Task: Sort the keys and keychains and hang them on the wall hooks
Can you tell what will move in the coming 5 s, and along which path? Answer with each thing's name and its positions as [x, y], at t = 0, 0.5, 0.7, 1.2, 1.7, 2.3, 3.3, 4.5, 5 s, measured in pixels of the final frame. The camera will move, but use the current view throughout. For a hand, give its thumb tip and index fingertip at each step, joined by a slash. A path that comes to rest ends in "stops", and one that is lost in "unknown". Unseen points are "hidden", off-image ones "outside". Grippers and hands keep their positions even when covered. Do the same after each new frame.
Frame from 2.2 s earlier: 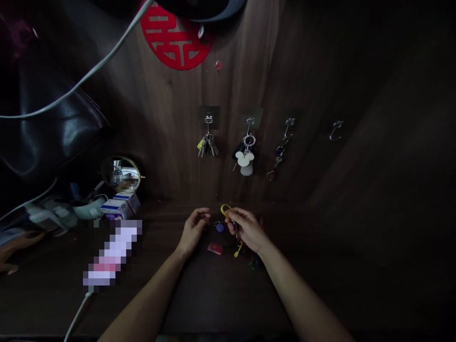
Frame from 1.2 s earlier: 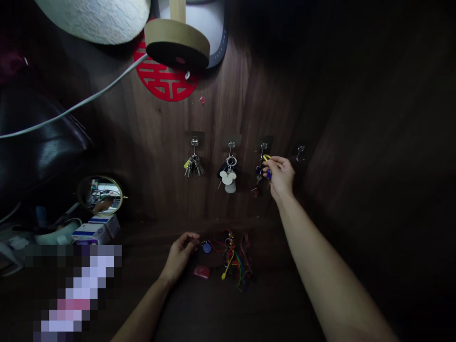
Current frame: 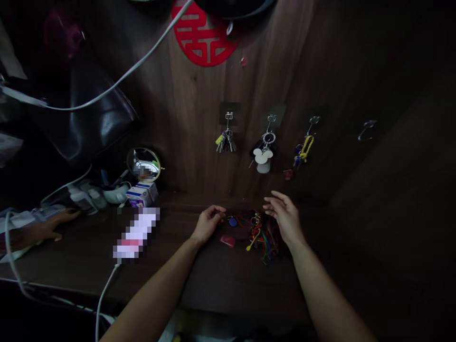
keyring with red rectangular tag: [228, 240] [228, 240] [228, 240] hidden hidden [216, 217] [229, 229] [224, 232] [256, 229]
left hand: [224, 214]/[225, 212] [225, 214]/[225, 212] [225, 216]/[227, 216] [239, 248]/[241, 237] [231, 227]/[231, 229] [215, 205]/[212, 209] [232, 215]/[234, 213] [234, 216]/[233, 230] [231, 216]/[237, 219]
right hand: [271, 199]/[273, 192] [253, 210]/[249, 207] [250, 215]/[244, 214] [261, 209]/[255, 207] [258, 210]/[251, 209] [247, 218]/[243, 220] [243, 210]/[240, 213] [235, 215]/[232, 218] [263, 201]/[263, 203]

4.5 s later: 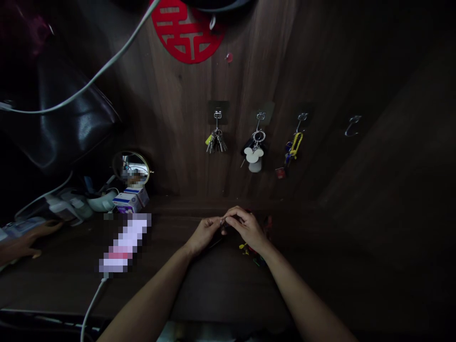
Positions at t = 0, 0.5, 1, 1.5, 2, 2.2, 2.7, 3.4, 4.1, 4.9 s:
keyring with red rectangular tag: [218, 236] [250, 230] [277, 206] [296, 173] [287, 167] stops
keychain with round blue fob: hidden [228, 224] [229, 224] [229, 224] [229, 223] [228, 223] [228, 223] [227, 224] [223, 226] [219, 229]
left hand: [226, 219]/[227, 233] [224, 218]/[230, 221] [226, 220]/[230, 221] [226, 220]/[230, 222] [225, 219]/[229, 220] [225, 220]/[228, 220] [223, 220]/[227, 220] [219, 220]/[222, 220] [226, 239]/[235, 220] [215, 221]/[216, 223]
right hand: [228, 217]/[225, 220] [256, 201]/[256, 203] [288, 184]/[289, 185] [313, 143]/[314, 146] [302, 134]/[306, 137] [299, 142]/[304, 143] [281, 178]/[283, 175] [247, 216]/[247, 215] [245, 219]/[241, 219] [254, 217]/[249, 216]

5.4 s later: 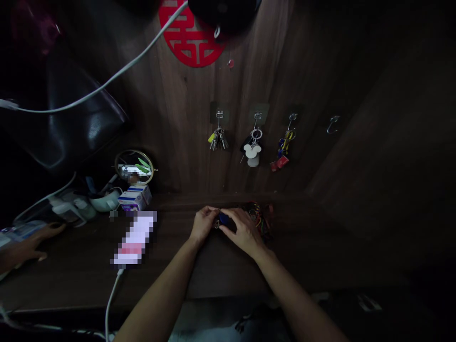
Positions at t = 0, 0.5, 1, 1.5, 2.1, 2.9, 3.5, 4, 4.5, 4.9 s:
keychain with round blue fob: [224, 219] [231, 218] [236, 216] [231, 221] [266, 221] [312, 218] [387, 164] [420, 141] [396, 142] [421, 136]
left hand: [220, 210]/[217, 213] [223, 213]/[225, 208] [224, 213]/[222, 209] [227, 215]/[223, 210] [224, 207]/[222, 207] [229, 208]/[226, 208] [233, 207]/[228, 209] stops
right hand: [223, 225]/[220, 212] [233, 217]/[229, 217] [239, 213]/[236, 212] [232, 218]/[228, 213] [250, 210]/[245, 210] [275, 201]/[271, 201] [333, 157]/[331, 158] [361, 135]/[360, 136] [342, 137]/[343, 138] [356, 130]/[355, 130]

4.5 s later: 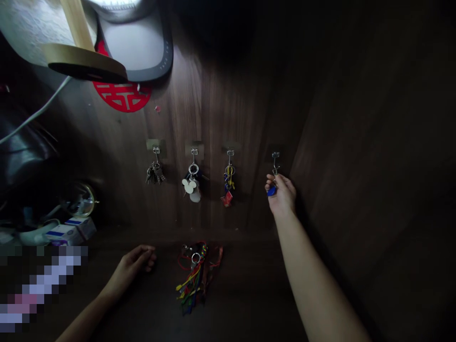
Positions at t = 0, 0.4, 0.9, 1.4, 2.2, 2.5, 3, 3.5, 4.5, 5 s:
keychain with round blue fob: [272, 191] [277, 187] [273, 192] [260, 187] [264, 186] stops
left hand: [154, 250]/[154, 251] [155, 251]/[155, 252] [156, 251]/[156, 252] [154, 252]/[155, 254] [149, 250]/[153, 253] [149, 250]/[154, 253] [149, 251]/[153, 252] [148, 251]/[153, 253] [150, 255]/[155, 256] [154, 261]/[159, 260]
right hand: [274, 174]/[276, 176] [281, 169]/[283, 169] [275, 180]/[277, 179] [258, 193]/[261, 193] [221, 175]/[227, 175] [226, 175]/[227, 177] [225, 176]/[226, 177] [217, 195]/[219, 196] [211, 245]/[209, 245] [196, 258]/[191, 261]

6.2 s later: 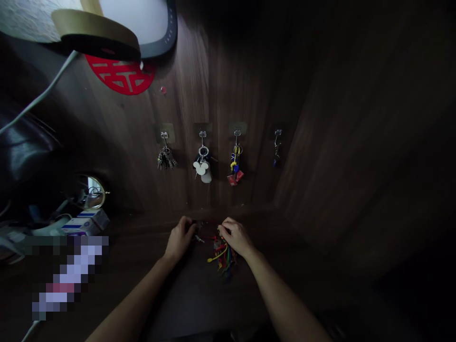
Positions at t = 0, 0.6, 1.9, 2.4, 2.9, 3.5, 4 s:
yellow loop keychain with blue fob: [235, 160] [235, 160] [235, 160] [235, 160] [235, 160] [235, 159] [227, 169]
key with black loop keychain: [198, 231] [163, 224] [168, 226] stops
left hand: [195, 224]/[192, 226] [170, 221]/[167, 226] stops
right hand: [220, 226]/[220, 236] [240, 180]/[238, 181] [239, 147]/[240, 148] [240, 143]/[241, 144] [243, 142]/[246, 145] [234, 151]/[238, 152] [221, 160]/[225, 162]

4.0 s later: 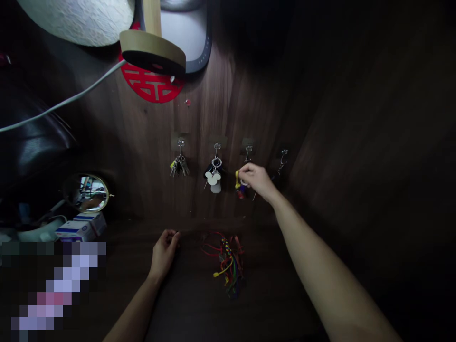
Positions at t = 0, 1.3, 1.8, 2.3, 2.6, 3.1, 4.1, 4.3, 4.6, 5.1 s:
yellow loop keychain with blue fob: [239, 181] [181, 235] [181, 234] [181, 236] [184, 235] [199, 243] [193, 249] [197, 244] [196, 248] [199, 249]
keyring with red rectangular tag: [254, 195] [246, 206] [249, 186] [243, 190] stops
key with black loop keychain: [175, 236] [177, 237] [176, 237] [177, 237] [180, 237] [197, 240] [215, 229] [231, 221] [267, 209] [290, 175]
left hand: [181, 233]/[177, 236] [186, 236]/[180, 233] [185, 236]/[181, 233] [186, 236]/[182, 233] [189, 237]/[184, 234] [203, 244]/[198, 238] [204, 248]/[199, 232] [202, 245]/[199, 234] [200, 241]/[198, 235] [204, 241]/[202, 239]
right hand: [237, 173]/[239, 175] [246, 181]/[247, 178] [250, 158]/[253, 160] [247, 178]/[250, 176] [250, 196]/[250, 196] [206, 243]/[199, 238] [217, 225]/[215, 230] [234, 216]/[232, 221] [268, 202]/[268, 204] [284, 172]/[289, 169]

